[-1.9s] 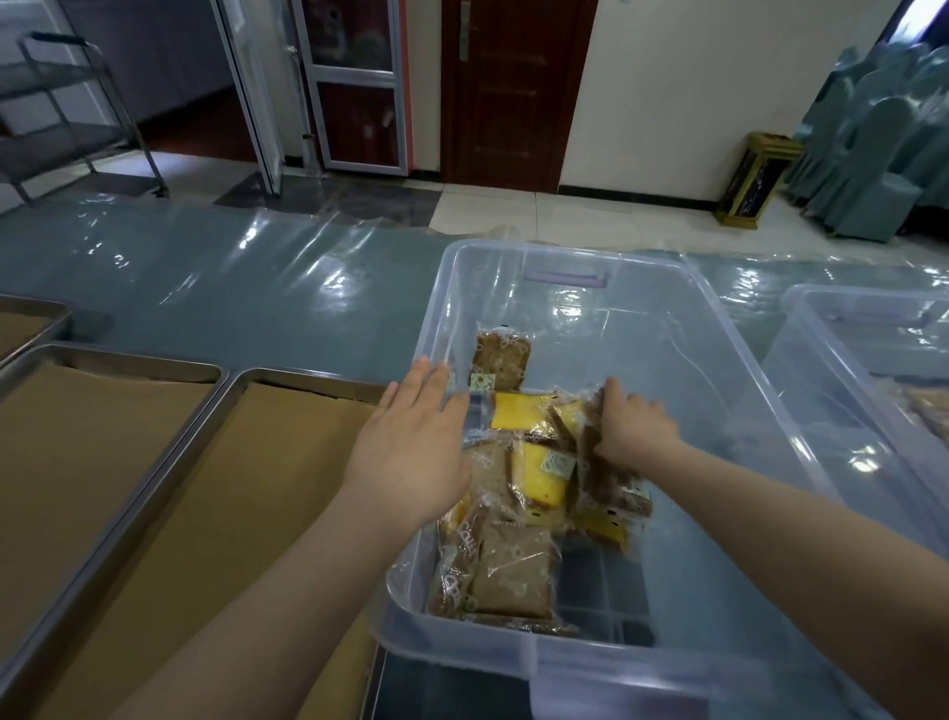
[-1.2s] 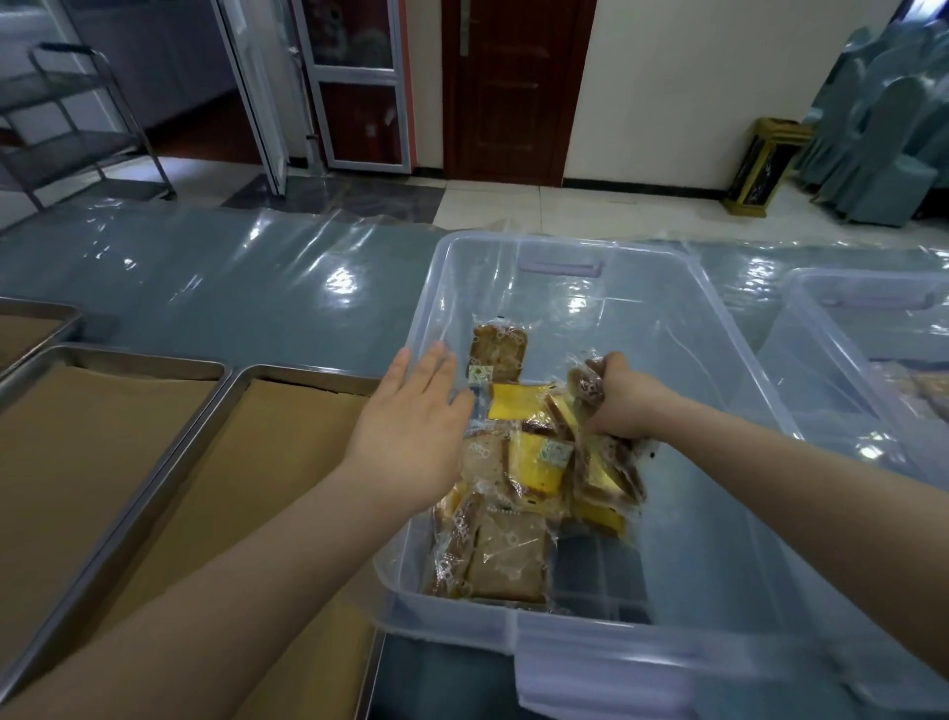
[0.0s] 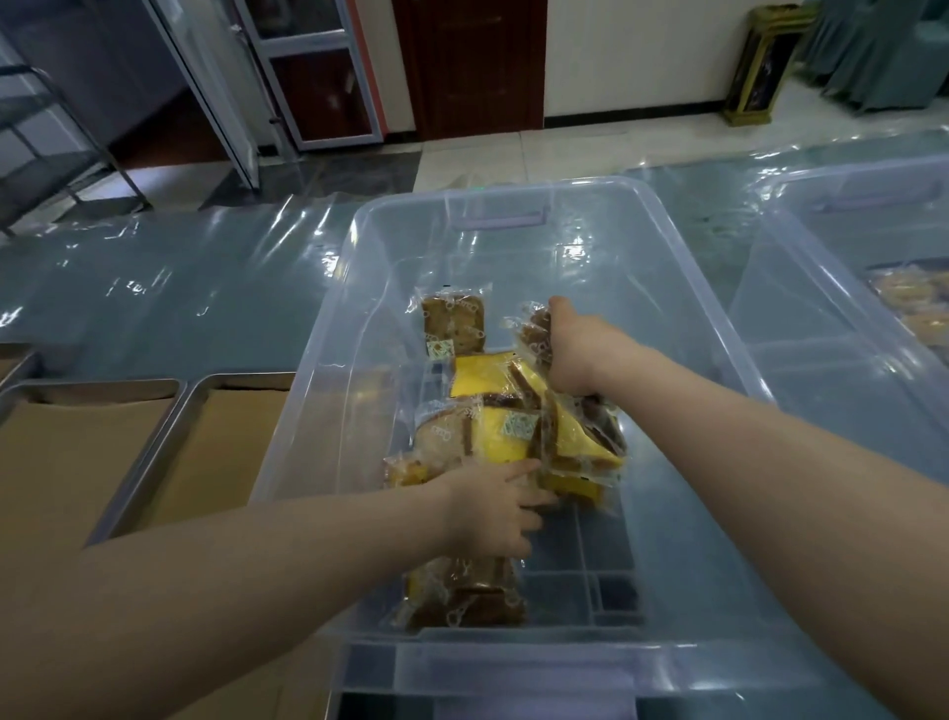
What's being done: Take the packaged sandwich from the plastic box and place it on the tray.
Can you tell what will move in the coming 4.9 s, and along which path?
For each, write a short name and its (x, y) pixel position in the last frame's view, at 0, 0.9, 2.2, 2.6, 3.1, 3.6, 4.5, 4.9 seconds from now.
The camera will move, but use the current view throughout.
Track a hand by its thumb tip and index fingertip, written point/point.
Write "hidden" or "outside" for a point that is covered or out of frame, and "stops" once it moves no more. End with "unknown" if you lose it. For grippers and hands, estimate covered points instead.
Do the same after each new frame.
bunch of wrapped brown sandwiches: (556, 364) (561, 360) (568, 363) (563, 336) (477, 313) (434, 353) (193, 310) (17, 497)
bunch of wrapped brown sandwiches: (467, 582) (513, 569) (499, 415) (470, 333) (375, 184) (286, 212) outside outside
left hand: (489, 529)/(527, 537) (474, 564)/(505, 520) (483, 406)/(454, 398) (416, 320)/(427, 307) (296, 177)/(310, 159) (203, 214)/(186, 181) outside outside
right hand: (566, 363)/(557, 307) (568, 361)/(559, 309) (571, 355)/(568, 333) (562, 334)/(571, 314) (470, 311)/(475, 288) (423, 372)/(425, 327) (100, 426)/(30, 338) outside

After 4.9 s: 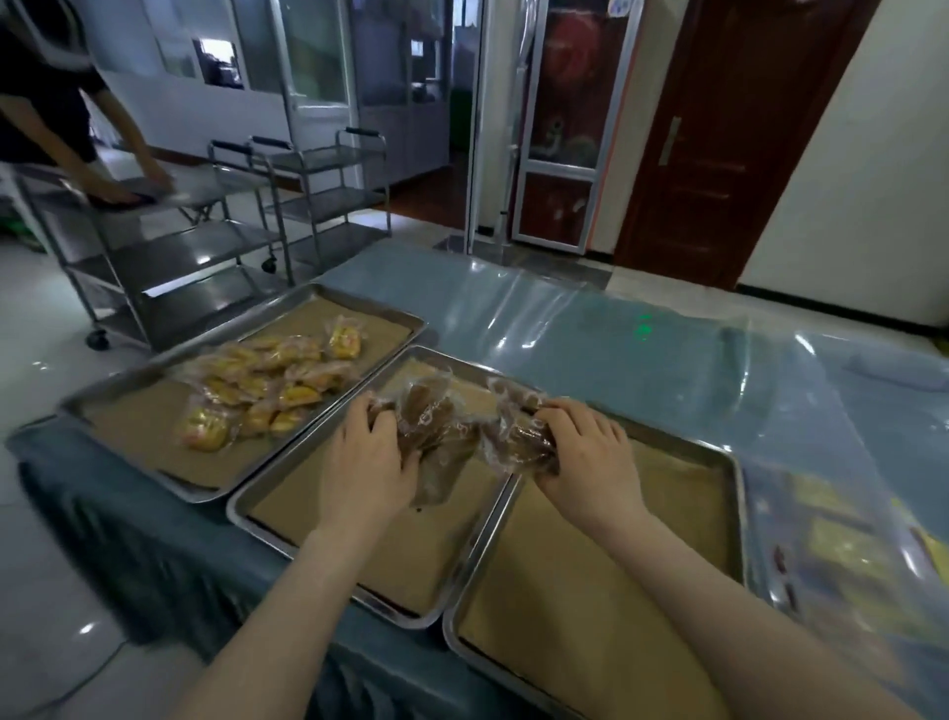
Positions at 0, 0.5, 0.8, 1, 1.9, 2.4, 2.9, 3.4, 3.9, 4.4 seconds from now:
bunch of wrapped brown sandwiches: (516, 430) (439, 418) (459, 424) (456, 434) (450, 422) stops
bunch of wrapped brown sandwiches: (433, 434) (375, 423) (388, 472) (398, 467) (388, 453) stops
bunch of wrapped yellow cakes: (860, 557) (860, 557) (860, 557) (860, 557) (860, 557) (860, 557) (860, 557) (908, 580) (885, 584) (900, 596)
left hand: (416, 453)/(392, 435) (352, 430)/(342, 408) (385, 485)/(390, 419) (371, 478)/(380, 417) (614, 452)/(639, 419) (875, 485)/(901, 455) (922, 481)/(889, 424) (885, 482)/(866, 429) (875, 478)/(865, 432) (876, 482)/(867, 438)
right hand: (538, 467)/(538, 422) (453, 433)/(443, 397) (416, 485)/(422, 409) (410, 472)/(432, 415) (697, 465)/(695, 431) outside outside (926, 555)/(903, 533) (855, 565)/(860, 536) (883, 588)/(885, 563)

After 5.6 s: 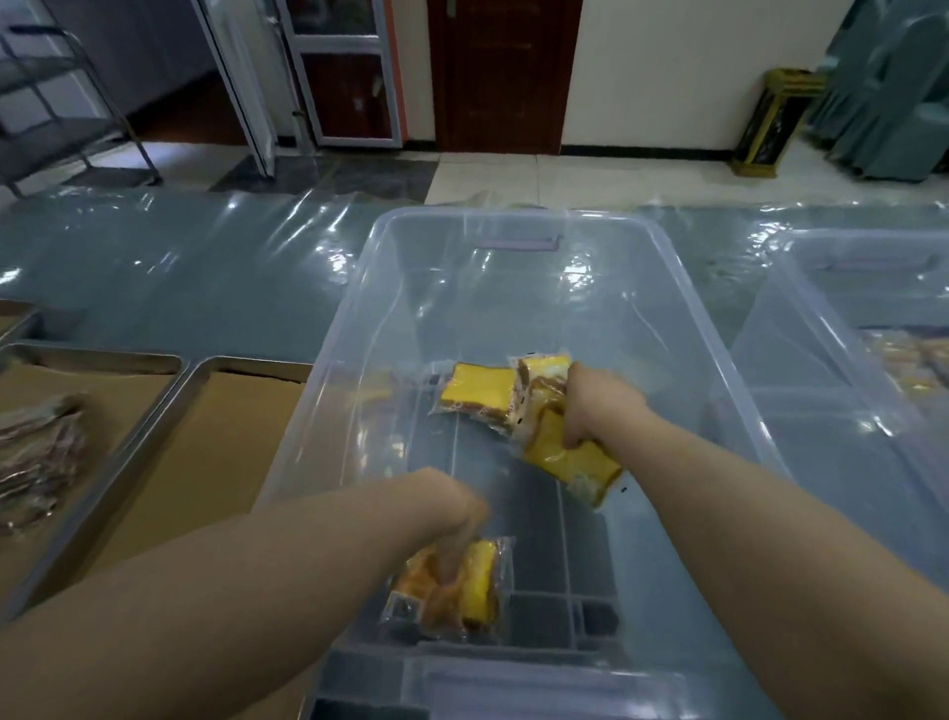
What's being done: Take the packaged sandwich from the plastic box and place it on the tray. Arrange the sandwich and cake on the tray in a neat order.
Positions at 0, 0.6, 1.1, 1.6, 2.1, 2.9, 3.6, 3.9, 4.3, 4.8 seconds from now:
bunch of wrapped yellow cakes: (564, 438) (564, 438) (561, 428) (558, 437) (553, 438) (531, 246) (129, 386) (226, 485) (242, 507) (233, 474)
pair of wrapped yellow cakes: hidden hidden (485, 393) (482, 423) (478, 423) (436, 152) (43, 352) (181, 461) (173, 494) (170, 483)
wrapped orange bun: (445, 586) (458, 551) (464, 403) (458, 423) (461, 438) (406, 202) outside (133, 535) (135, 485) outside
left hand: (449, 578)/(469, 522) (459, 537)/(474, 484) (449, 398)/(467, 378) (458, 409)/(485, 388) (459, 402)/(475, 391) (387, 207)/(392, 157) outside (102, 526)/(121, 477) (106, 474)/(128, 445) outside
right hand: (569, 442)/(575, 392) (569, 438)/(580, 388) (569, 417)/(526, 360) (557, 426)/(514, 364) (551, 432)/(522, 386) (520, 242)/(561, 192) (94, 405)/(121, 342) (209, 487)/(221, 444) (183, 478)/(185, 395) outside

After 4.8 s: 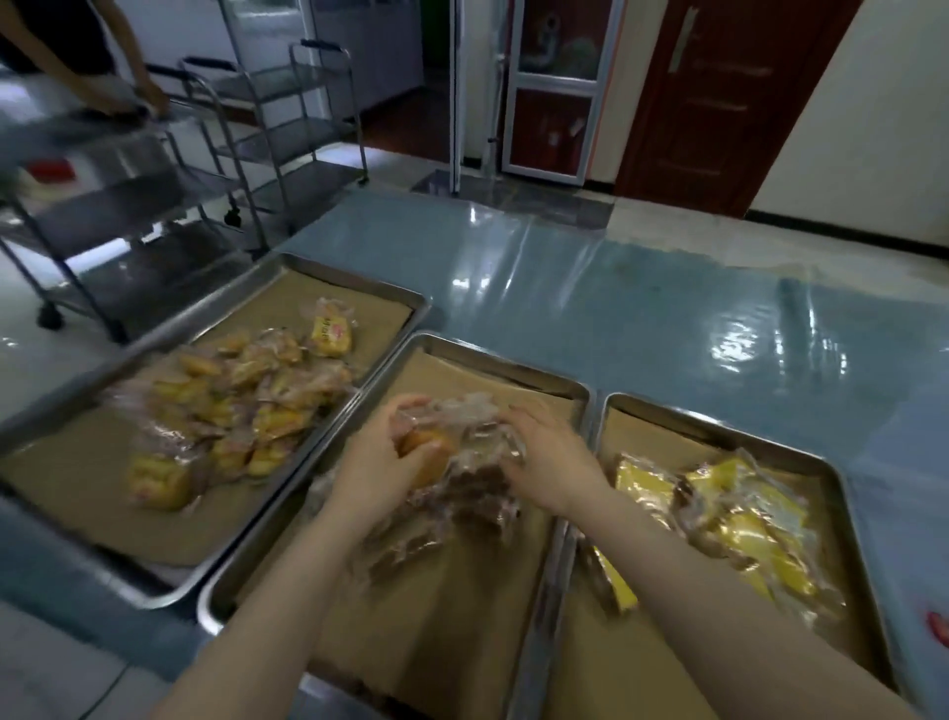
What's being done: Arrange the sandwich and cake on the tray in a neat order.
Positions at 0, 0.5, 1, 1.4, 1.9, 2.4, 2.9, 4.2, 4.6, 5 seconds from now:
bunch of wrapped brown sandwiches: (393, 531) (393, 531) (393, 531) (376, 515) (384, 543) (398, 563) (398, 563) hidden hidden hidden
wrapped orange bun: (433, 442) (184, 426) (175, 479) (157, 506) stops
wrapped brown sandwich: hidden hidden hidden hidden hidden (398, 470) (389, 441) (431, 393) (444, 375) (441, 373)
wrapped brown sandwich: hidden hidden hidden hidden hidden hidden hidden (506, 418) (522, 396) (520, 399)
left hand: (444, 442)/(436, 398) (149, 394)/(148, 372) (166, 426)/(168, 380) (248, 440)/(251, 391) (351, 525)/(382, 478) (358, 477)/(370, 459) (347, 395)/(360, 429) (447, 426)/(454, 389) (460, 402)/(463, 372) (401, 443)/(420, 425)
right hand: (496, 454)/(493, 406) (273, 424)/(283, 391) (260, 452)/(272, 412) (339, 478)/(371, 448) (370, 548)/(417, 465) (408, 467)/(424, 447) (419, 446)/(422, 446) (484, 456)/(482, 411) (478, 441)/(489, 398) (476, 460)/(477, 451)

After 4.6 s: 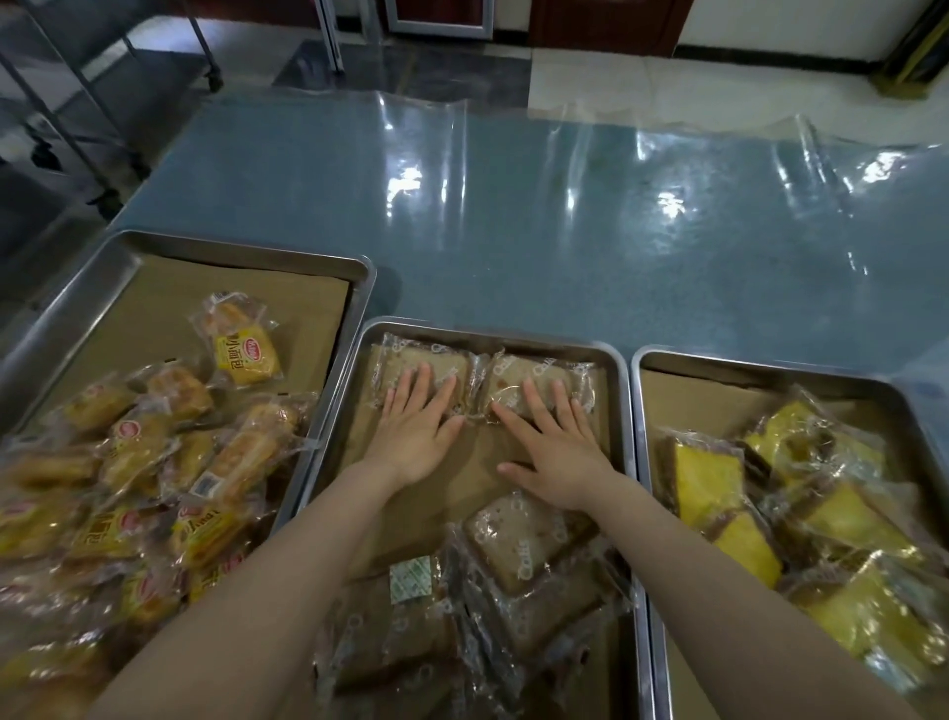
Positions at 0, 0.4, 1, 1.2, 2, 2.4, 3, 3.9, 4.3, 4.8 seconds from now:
wrapped brown sandwich: (393, 624) (393, 624) (388, 643) (415, 583) (414, 489) (402, 473) stops
wrapped brown sandwich: (523, 537) (515, 546) (526, 591) (539, 486) (524, 461) (522, 477) (528, 466) (531, 477) (525, 488) (525, 488)
wrapped brown sandwich: hidden (375, 697) (375, 697) (375, 697) (375, 697) (375, 697) (375, 697) (375, 697) (382, 681) (380, 585)
wrapped brown sandwich: (556, 606) (556, 606) (556, 606) (556, 606) (556, 606) (556, 606) (556, 606) (556, 606) (556, 606) (531, 663)
left hand: (458, 413)/(450, 367) (404, 509)/(422, 478) (404, 674)/(412, 583) (390, 594)/(401, 545) (406, 497)/(419, 455) (444, 528)/(445, 463) (453, 465)/(438, 404) (447, 458)/(429, 398) (383, 645)/(385, 569) (365, 617)/(415, 559)
right hand: (497, 462)/(495, 398) (514, 509)/(506, 485) (526, 572)/(542, 565) (546, 481)/(553, 482) (521, 508)/(514, 464) (494, 550)/(479, 492) (493, 455)/(506, 399) (512, 469)/(517, 423) (494, 653)/(491, 572) (504, 678)/(512, 598)

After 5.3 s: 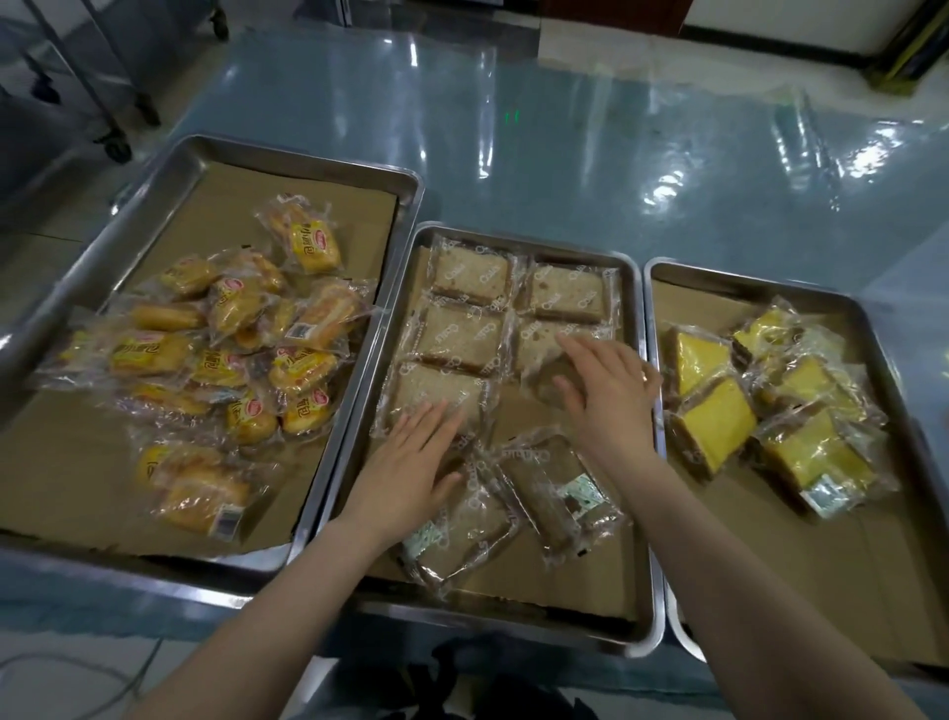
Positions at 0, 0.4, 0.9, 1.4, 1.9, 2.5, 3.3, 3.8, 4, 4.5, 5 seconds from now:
wrapped brown sandwich: (434, 404) (437, 403) (437, 403) (437, 403) (437, 403) (437, 403) (437, 403) (436, 415) (436, 418) (441, 419) (444, 422)
wrapped brown sandwich: (586, 383) (566, 404) (554, 418) (552, 423) (552, 423) (552, 423) (552, 423) (558, 440) stops
wrapped brown sandwich: (460, 527) (457, 515) (433, 502) (423, 459) (423, 517) (412, 524) (414, 520) (427, 530) stops
wrapped brown sandwich: (559, 493) (559, 493) (559, 493) (532, 537) (578, 498) (535, 544) (537, 544) (553, 559) stops
left hand: (463, 470)/(462, 402) (498, 531)/(471, 455) (433, 542)/(457, 464) (433, 463)/(431, 453) (446, 492)/(461, 461) (462, 561)/(473, 480) (472, 535)/(467, 446) (481, 487)/(471, 415) (481, 488)/(470, 415) (479, 489)/(469, 420) (508, 383)/(495, 327)
right hand: (561, 373)/(565, 329) (516, 436)/(528, 381) (501, 463)/(511, 402) (493, 550)/(526, 479) (614, 467)/(595, 442) (494, 545)/(507, 477) (499, 540)/(513, 474) (525, 466)/(528, 420) (529, 470)/(531, 427) (509, 472)/(526, 407) (530, 369)/(535, 328)

